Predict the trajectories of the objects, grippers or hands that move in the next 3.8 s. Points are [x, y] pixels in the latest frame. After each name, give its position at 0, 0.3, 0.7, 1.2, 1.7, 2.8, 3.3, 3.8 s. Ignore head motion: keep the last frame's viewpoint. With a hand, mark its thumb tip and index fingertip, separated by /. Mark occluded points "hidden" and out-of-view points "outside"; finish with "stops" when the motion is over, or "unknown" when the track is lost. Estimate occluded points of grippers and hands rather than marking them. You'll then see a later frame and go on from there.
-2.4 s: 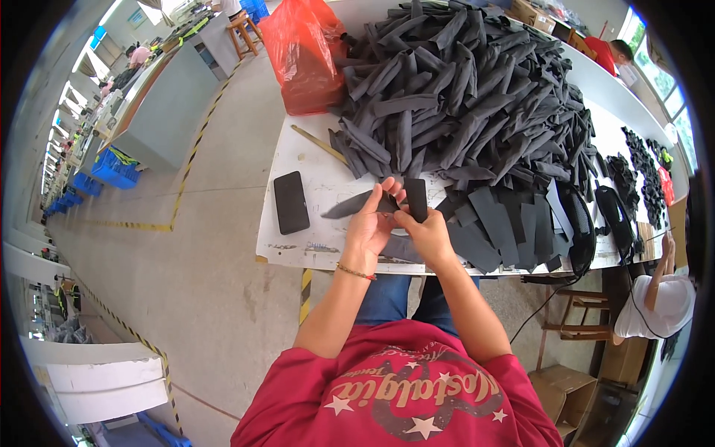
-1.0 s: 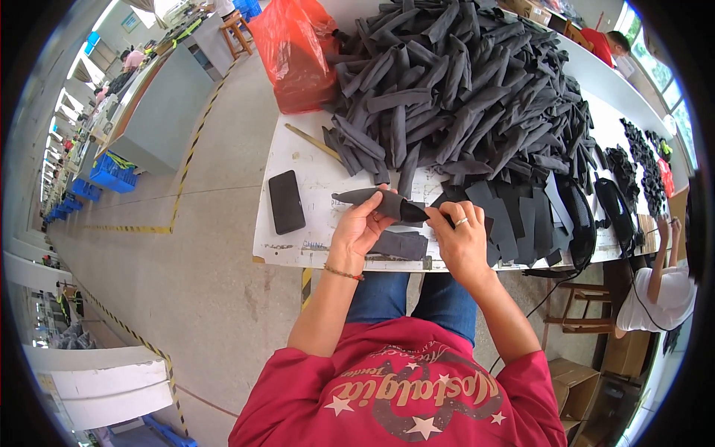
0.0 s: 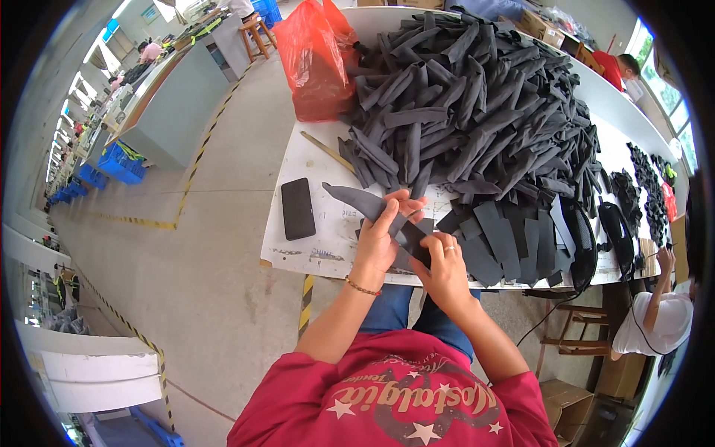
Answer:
grey fabric sleeve: [366, 205] [377, 215] [386, 222] [387, 218] [389, 221] [386, 217] [384, 216] [397, 225]
left hand: [393, 200]/[405, 193] [402, 212]/[418, 207] [398, 208]/[414, 202] [405, 213]/[417, 207] [396, 208]/[408, 201] [391, 202]/[405, 195] [373, 195]/[389, 186] [357, 204]/[364, 200]
right hand: [416, 260]/[424, 240] [414, 255]/[420, 243] [425, 255]/[428, 249] [422, 253]/[426, 249] [423, 253]/[427, 247] [413, 241]/[419, 237] [421, 230]/[420, 228] [416, 247]/[427, 236]

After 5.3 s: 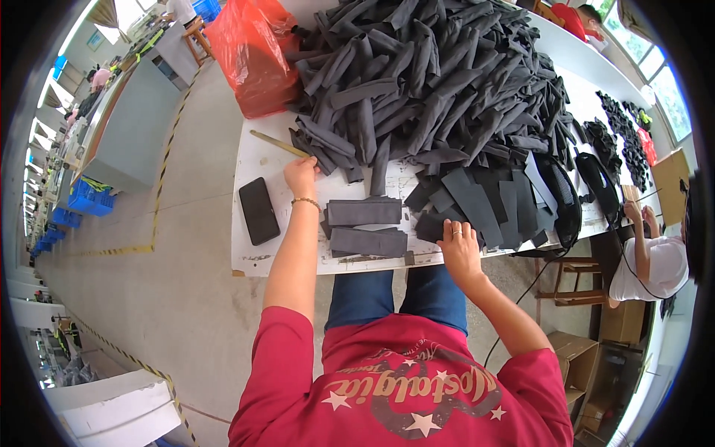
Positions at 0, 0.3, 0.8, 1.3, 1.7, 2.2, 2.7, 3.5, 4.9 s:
grey fabric sleeve: [314, 153] [313, 159] [322, 191] [337, 191] [339, 192] [334, 189] [337, 191] [333, 189] [340, 211]
black insert strip: [436, 228] [435, 231] [409, 216] [383, 208] [385, 208] [381, 207] [382, 206] [385, 227] hidden
left hand: [314, 157]/[313, 159] [314, 169]/[312, 169] [329, 184]/[333, 185] [343, 184]/[350, 186] [349, 187]/[356, 186] [342, 183]/[349, 185] [347, 186]/[356, 188] [364, 197]/[381, 193] [356, 201]/[370, 201]
right hand: [441, 245]/[448, 221] [439, 230]/[446, 222] [407, 228]/[420, 216] [392, 231]/[390, 209] [397, 219]/[395, 202] [394, 219]/[392, 202] [400, 217]/[396, 199] [386, 238]/[389, 224] [389, 235]/[388, 231]

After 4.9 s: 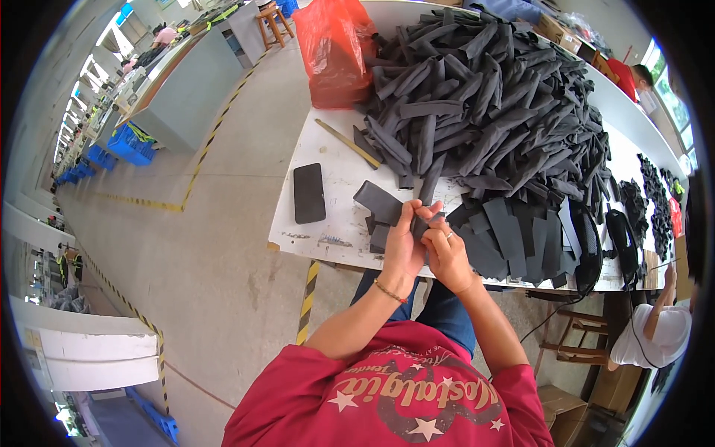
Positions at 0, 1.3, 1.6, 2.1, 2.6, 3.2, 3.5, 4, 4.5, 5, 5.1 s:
grey fabric sleeve: [390, 208] [397, 219] [396, 217] [391, 212] [392, 215] [399, 204] [406, 207] [413, 214] stops
left hand: [406, 203]/[418, 205] [384, 182]/[394, 190] [382, 182]/[392, 184] [369, 186]/[383, 183] [365, 184]/[382, 179] [381, 196]/[382, 202] [390, 199]/[393, 204] [381, 201]/[385, 201] [383, 199]/[386, 196] [388, 205]/[390, 199] [391, 206]/[393, 200]
right hand: [427, 241]/[428, 237] [429, 255]/[431, 252] [430, 249]/[432, 244] [424, 242]/[428, 234] [434, 223]/[432, 232] [437, 232]/[431, 218] [441, 226]/[441, 214] [445, 222]/[443, 219] stops

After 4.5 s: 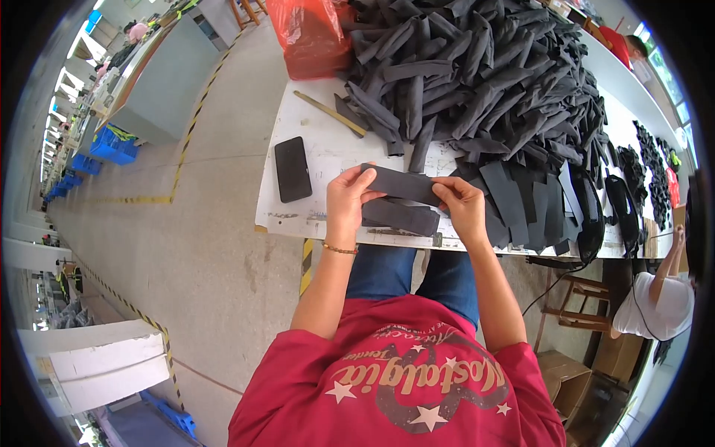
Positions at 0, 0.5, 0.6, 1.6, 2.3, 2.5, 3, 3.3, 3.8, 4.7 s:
grey fabric sleeve: [401, 186] [404, 187] [406, 189] [396, 208] [399, 187] [401, 185] [410, 191] [410, 191] [410, 191] hidden
grey fabric sleeve: [421, 146] [421, 146] [421, 146] [421, 146] [421, 146] [421, 146] [421, 146] [434, 148] [420, 149] [412, 166]
black insert strip: hidden hidden hidden hidden hidden hidden [457, 214] [457, 216] [463, 201] [445, 193]
left hand: [372, 169]/[374, 165] [377, 175]/[379, 168] [381, 176]/[383, 170] [397, 181]/[402, 182] [361, 158]/[368, 161] [379, 164]/[372, 161] [407, 143]/[404, 145] [422, 155]/[415, 153] [416, 150]/[417, 153] [416, 161]/[417, 161]
right hand: [437, 187]/[434, 182] [438, 184]/[435, 182] [440, 187]/[436, 185] [402, 199]/[403, 197] [428, 192]/[427, 191] [425, 185]/[435, 180] [466, 233]/[473, 213] [472, 235]/[470, 223] [452, 218]/[472, 211] [451, 206]/[454, 190]

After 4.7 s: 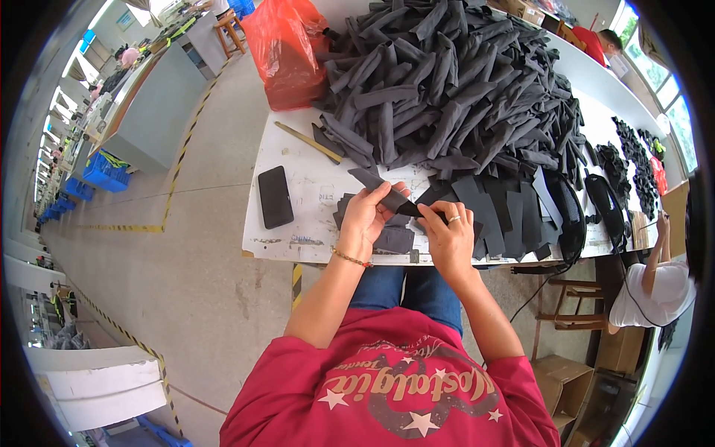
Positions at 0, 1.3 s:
black insert strip: [416, 210] [411, 224]
left hand: [388, 182]/[389, 182] [398, 193]/[415, 191]
right hand: [423, 222]/[424, 206] [414, 237]/[419, 224]

